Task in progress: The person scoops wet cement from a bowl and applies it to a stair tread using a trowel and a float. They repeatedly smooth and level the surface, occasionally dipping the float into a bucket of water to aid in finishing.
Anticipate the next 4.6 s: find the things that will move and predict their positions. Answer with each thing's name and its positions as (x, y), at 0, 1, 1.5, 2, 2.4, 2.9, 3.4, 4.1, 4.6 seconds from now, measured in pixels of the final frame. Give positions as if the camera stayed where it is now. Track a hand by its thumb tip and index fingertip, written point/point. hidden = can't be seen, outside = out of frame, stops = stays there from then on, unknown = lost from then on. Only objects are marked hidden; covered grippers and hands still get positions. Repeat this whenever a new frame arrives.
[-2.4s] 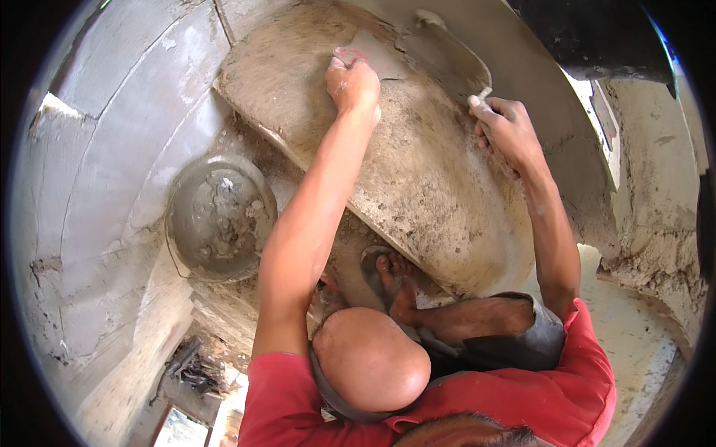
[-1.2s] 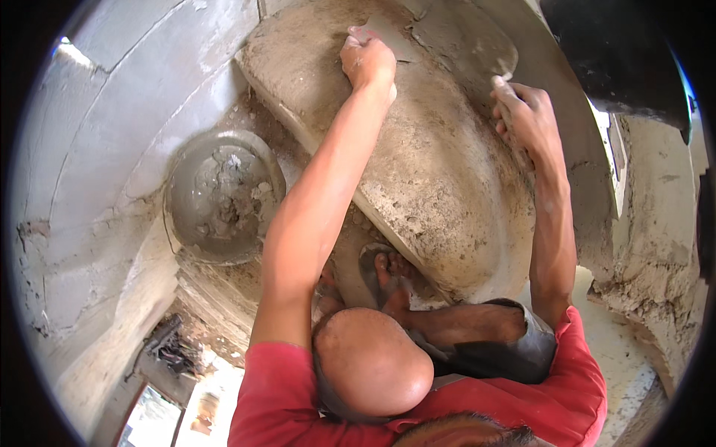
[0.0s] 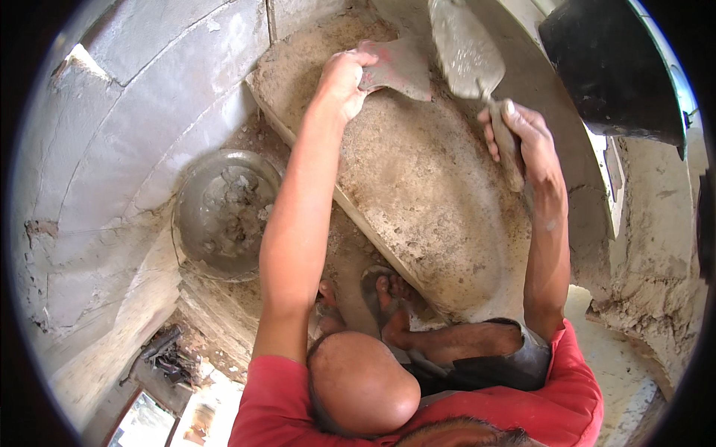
pointed steel trowel with wooden handle: (470, 58) (427, 65) (449, 47) (431, 60) (483, 106) (451, 129) (460, 146) (407, 27) (398, 27)
cement-smeared red plastic scraper float: (395, 67) (370, 66) (363, 64) (364, 63) (371, 70) (409, 128) (397, 79) (352, 68) (352, 69)
left hand: (374, 56)/(377, 49) (347, 64)/(353, 56) (334, 64)/(337, 59) (336, 66)/(341, 61) (346, 68)/(349, 61) (409, 92)/(420, 86) (375, 72)/(380, 61) (325, 61)/(334, 62) (326, 62)/(334, 63)
right hand: (501, 98)/(481, 118) (437, 102)/(451, 104) (447, 79)/(463, 95) (445, 91)/(458, 107) (499, 146)/(506, 156) (501, 169)/(480, 190) (483, 192)/(497, 181) (421, 40)/(449, 60) (407, 62)/(424, 73)

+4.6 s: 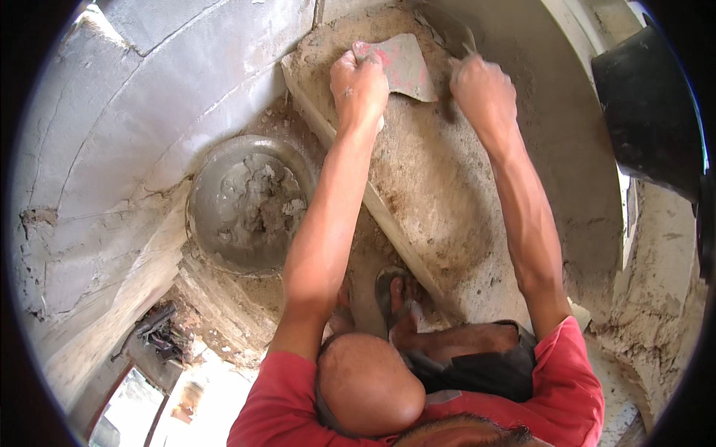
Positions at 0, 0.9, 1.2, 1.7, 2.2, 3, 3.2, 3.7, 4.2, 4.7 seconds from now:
pointed steel trowel with wooden handle: (451, 31) (468, 139) (488, 103) (476, 125) (449, 31) (564, 85) (565, 124) (560, 140) (577, 143) (628, 203)
cement-smeared red plastic scraper float: (401, 67) (407, 86) (432, 93) (407, 64) (384, 69) (388, 5) outside (433, 9) (508, 98) (508, 155)
left hand: (374, 55)/(381, 57) (387, 63)/(386, 52) (406, 65)/(407, 59) (388, 57)/(388, 42) (361, 54)/(367, 53) (391, 17)/(381, 6) (410, 7)/outside (441, 42)/(431, 19) (499, 126)/(496, 100) (502, 164)/(501, 142)
right hand: (456, 69)/(470, 82) (507, 176)/(491, 189) (496, 159)/(515, 148) (495, 171)/(510, 162) (448, 60)/(458, 69) (547, 132)/(544, 135) (545, 181)/(541, 178) (544, 204)/(535, 195) (561, 211)/(551, 197) (597, 266)/(587, 248)

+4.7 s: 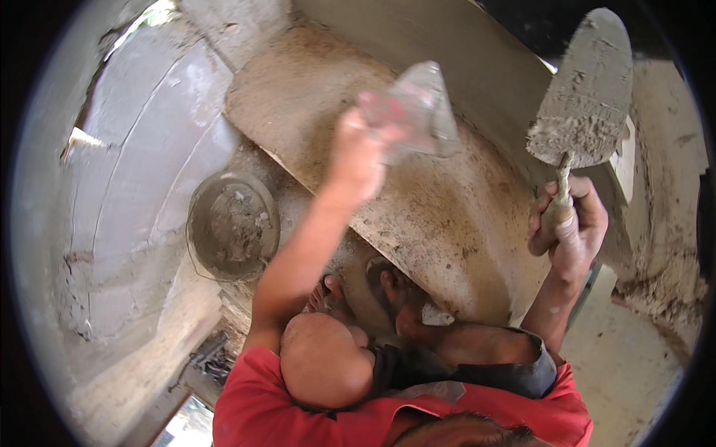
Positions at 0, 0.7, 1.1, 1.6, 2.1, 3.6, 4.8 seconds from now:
pointed steel trowel with wooden handle: (582, 103) (436, 166) (478, 112) (499, 143) (570, 148) (564, 160) (533, 158)
cement-smeared red plastic scraper float: (414, 112) (342, 126) (414, 170) (399, 145) (392, 93) (431, 87) (455, 97)
left hand: (406, 123)/(405, 103) (353, 144)/(347, 112) (408, 191)/(405, 162) (398, 161)/(399, 139) (401, 116)/(392, 97) (434, 106)/(421, 82) (460, 127)/(448, 104)
right hand: (561, 202)/(550, 183) (486, 192)/(494, 179) (492, 165)/(513, 159) (510, 193)/(526, 194) (559, 208)/(571, 209) (530, 233)/(536, 224) (521, 232)/(533, 211)

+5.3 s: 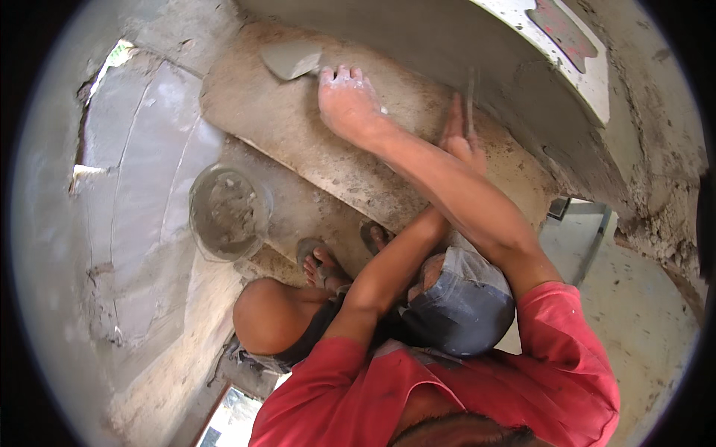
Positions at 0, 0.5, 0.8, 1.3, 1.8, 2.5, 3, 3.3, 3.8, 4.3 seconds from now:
pointed steel trowel with wooden handle: (295, 60) (294, 70) (293, 68) (291, 70) (291, 70) (291, 70) (291, 70) (297, 63) (310, 48) (491, 134)
cement-smeared red plastic scraper float: (470, 98) (491, 125) (463, 106) (428, 91) (493, 106) (476, 74) (416, 42) (313, 91) (246, 117) (400, 97)
left hand: (467, 124)/(449, 95) (489, 141)/(471, 99) (477, 145)/(450, 102) (445, 118)/(417, 91) (473, 112)/(454, 75) (457, 93)/(442, 53) (417, 66)/(406, 45) (319, 110)/(312, 90) (246, 123)/(240, 113) (386, 107)/(383, 89)
right hand: (322, 91)/(331, 72) (322, 109)/(347, 90) (320, 108)/(348, 84) (321, 119)/(352, 79) (277, 163)/(290, 110) (231, 200)/(231, 144) (262, 190)/(268, 138) (396, 41)/(385, 43) (354, 104)/(367, 82) (490, 220)/(511, 208)

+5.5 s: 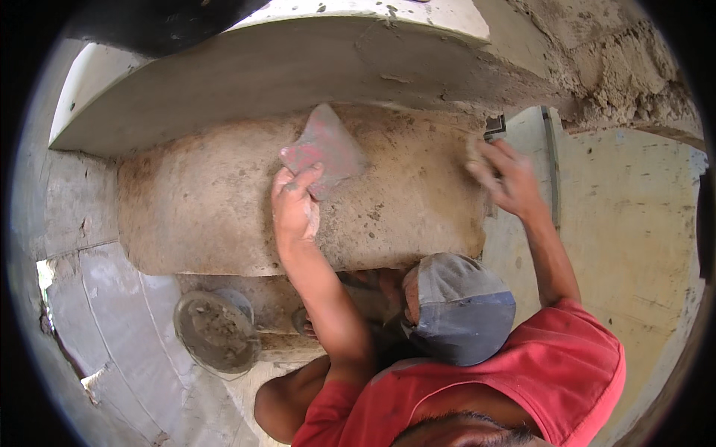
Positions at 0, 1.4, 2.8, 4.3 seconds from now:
pointed steel trowel with wooden handle: (431, 103) (451, 67) (461, 155) (475, 106)
cement-smeared red plastic scraper float: (327, 150) (333, 145) (400, 154) (401, 156)
left hand: (317, 165)/(317, 148) (327, 160)/(329, 143) (386, 163)/(393, 156) (387, 159)/(388, 150)
right hand: (477, 162)/(483, 142) (483, 141)/(498, 121) (495, 196)/(503, 177) (510, 142)/(514, 131)

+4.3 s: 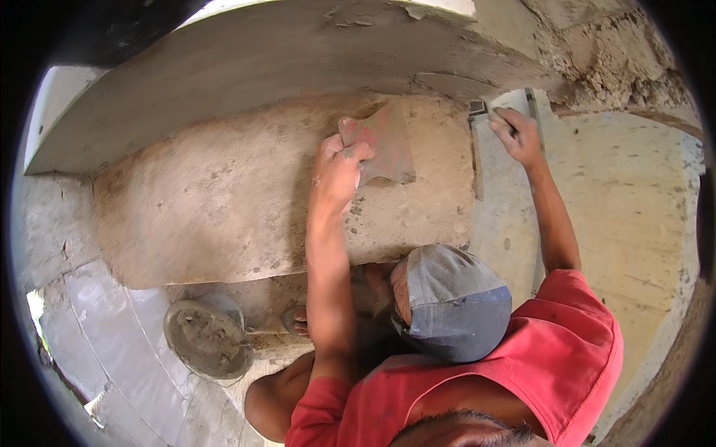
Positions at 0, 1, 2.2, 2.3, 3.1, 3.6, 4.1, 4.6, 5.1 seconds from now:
pointed steel trowel with wooden handle: (456, 89) (344, 174) stops
cement-smeared red plastic scraper float: (380, 145) (175, 212) (189, 218) (188, 226) (188, 259) (172, 236) (204, 203) (231, 171) (242, 179)
wide paint-stained brush: hidden hidden hidden hidden (262, 91) (229, 97) (396, 100) (316, 80) (491, 106)
left hand: (365, 150)/(366, 140) (156, 242)/(154, 226) (172, 236)/(174, 225) (170, 239)/(172, 228) (172, 281)/(169, 264) (157, 252)/(157, 235) (190, 218)/(189, 196) (196, 132)/(183, 121) (120, 105)/(161, 98)

